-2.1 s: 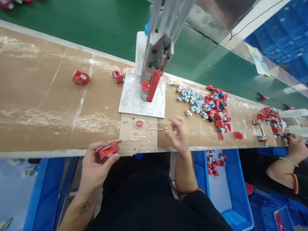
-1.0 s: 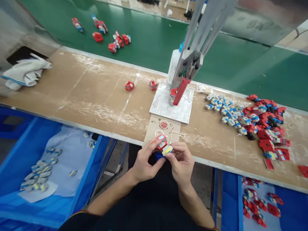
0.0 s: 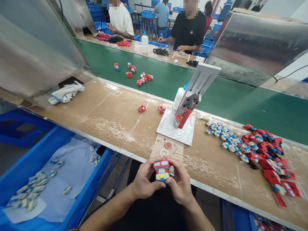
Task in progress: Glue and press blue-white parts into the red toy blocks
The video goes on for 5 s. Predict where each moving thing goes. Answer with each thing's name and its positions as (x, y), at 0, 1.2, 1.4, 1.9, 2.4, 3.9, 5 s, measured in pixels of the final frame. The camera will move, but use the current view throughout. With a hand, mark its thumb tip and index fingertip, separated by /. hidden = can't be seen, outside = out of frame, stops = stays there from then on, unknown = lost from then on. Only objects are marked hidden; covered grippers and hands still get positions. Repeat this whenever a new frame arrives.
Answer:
red toy block: (161, 166) (149, 124) (151, 124) (180, 116) (180, 117) (178, 117) (180, 121)
blue-white toy part: (162, 176) (152, 130) (153, 129) hidden hidden hidden hidden
assembled red and blue-white toy: (179, 119) (178, 123) (185, 129) (216, 111) (206, 125) (185, 137) (220, 109)
left hand: (164, 189)/(162, 159) (152, 131)/(149, 123) (154, 131)/(152, 123) (180, 121)/(179, 115) (180, 123)/(180, 117) (180, 123)/(181, 119) (178, 126)/(179, 124)
right hand: (167, 182)/(165, 160) (172, 125)/(178, 119) (181, 130)/(186, 123) (207, 104)/(215, 81) (192, 128)/(187, 110) (178, 138)/(176, 138) unknown

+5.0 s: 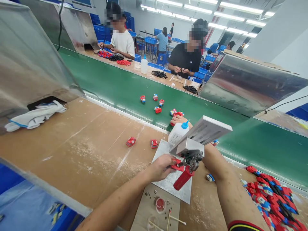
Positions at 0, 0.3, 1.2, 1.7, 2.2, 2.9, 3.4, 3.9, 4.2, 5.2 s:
red toy block: hidden hidden (126, 227) outside outside outside outside outside outside outside
thin wooden glue stick: (157, 226) (157, 226) (160, 227) (150, 228) outside outside outside outside (158, 227) outside
left hand: (174, 170)/(176, 168) (174, 169)/(177, 164) (127, 217)/(133, 217) outside/(154, 227) outside/(134, 230) outside outside outside outside/(141, 219) outside

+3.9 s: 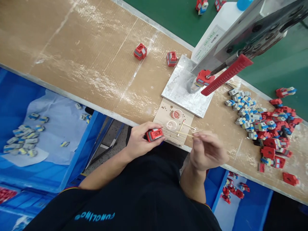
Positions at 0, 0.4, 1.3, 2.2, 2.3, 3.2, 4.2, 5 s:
red toy block: (155, 134) (153, 128) (160, 133) (156, 128) (156, 129) (157, 131) (157, 132) (152, 126)
thin wooden glue stick: (185, 134) (175, 125) (168, 137) (174, 126) (176, 127) (179, 133) (170, 133) (173, 127)
left hand: (165, 137)/(162, 129) (161, 133)/(159, 120) (167, 143)/(162, 131) (162, 133)/(159, 125) (162, 134)/(160, 126) (163, 135)/(161, 128) (164, 136)/(164, 129) (157, 132)/(152, 124)
right hand: (189, 134)/(190, 135) (179, 126)/(175, 128) (174, 136)/(172, 140) (178, 126)/(174, 130) (181, 127)/(177, 131) (187, 133)/(187, 137) (178, 133)/(174, 136) (175, 128)/(172, 129)

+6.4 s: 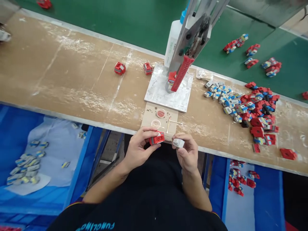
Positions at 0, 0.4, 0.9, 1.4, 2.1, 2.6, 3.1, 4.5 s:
red toy block: (156, 139) (153, 136) (156, 139) (150, 139) (141, 124) (112, 111) (111, 108) (174, 76)
blue-white toy part: (179, 143) (175, 141) (166, 141) (152, 143) (142, 134) (114, 119) (114, 116) (173, 85)
red press lever handle: (182, 73) (182, 73) (182, 73) (182, 73) (182, 73) (186, 79) outside hidden
left hand: (160, 144)/(159, 135) (156, 142)/(157, 133) (157, 143)/(164, 131) (159, 147)/(160, 134) (147, 142)/(140, 116) (119, 120)/(111, 108) (120, 120)/(109, 106) (171, 84)/(169, 78)
right hand: (180, 148)/(176, 140) (180, 144)/(175, 137) (163, 145)/(165, 137) (156, 145)/(152, 140) (150, 132)/(151, 114) (174, 104)/(171, 92) (200, 68)/(205, 59) unknown

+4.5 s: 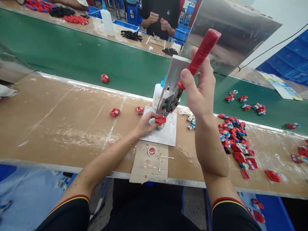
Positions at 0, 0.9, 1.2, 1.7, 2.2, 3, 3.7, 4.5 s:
red toy block: (160, 119) (163, 120) (162, 120) (160, 121) (160, 120) (160, 120) (158, 118) (148, 115)
red toy block: (105, 78) (105, 78) (105, 78) (105, 78) (125, 80) (119, 109) (114, 135) (114, 135)
red press lever handle: hidden (171, 133) (170, 131) (165, 123) (166, 124) (165, 126) (183, 122) (183, 123)
left hand: (160, 123)/(157, 118) (161, 122)/(157, 118) (164, 127)/(163, 121) (163, 127)/(163, 123) (131, 84)/(129, 80) (126, 136)/(130, 131) (162, 124)/(163, 118) (155, 122)/(151, 109)

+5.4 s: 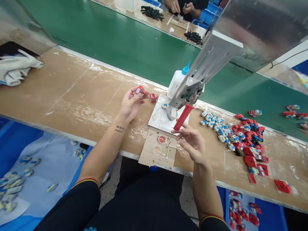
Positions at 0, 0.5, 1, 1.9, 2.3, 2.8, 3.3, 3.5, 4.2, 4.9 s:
red toy block: (140, 91) (122, 116) (115, 124) (134, 140) (138, 141) (134, 145) (141, 146) (147, 145) (155, 107) (174, 109)
blue-white toy part: (165, 107) hidden hidden (144, 146) (147, 146) (153, 151) (153, 151) (150, 155) (155, 113) (173, 115)
red press lever handle: (183, 118) (177, 116) (177, 116) (177, 116) (177, 116) (177, 116) (177, 116) (177, 116) (181, 115) (246, 89)
left hand: (143, 94)/(140, 91) (122, 113)/(129, 116) (119, 118)/(121, 121) (134, 140)/(136, 136) (141, 141)/(142, 140) (136, 148)/(138, 142) (153, 157)/(144, 141) (161, 162)/(149, 141) (163, 117)/(159, 105) (171, 114)/(174, 108)
right hand: (180, 141)/(179, 133) (152, 110)/(149, 103) (155, 107)/(158, 103) (144, 147)/(142, 133) (147, 148)/(143, 132) (160, 150)/(148, 152) (157, 148)/(152, 157) (155, 145)/(145, 155) (169, 131)/(170, 126) (233, 124)/(254, 68)

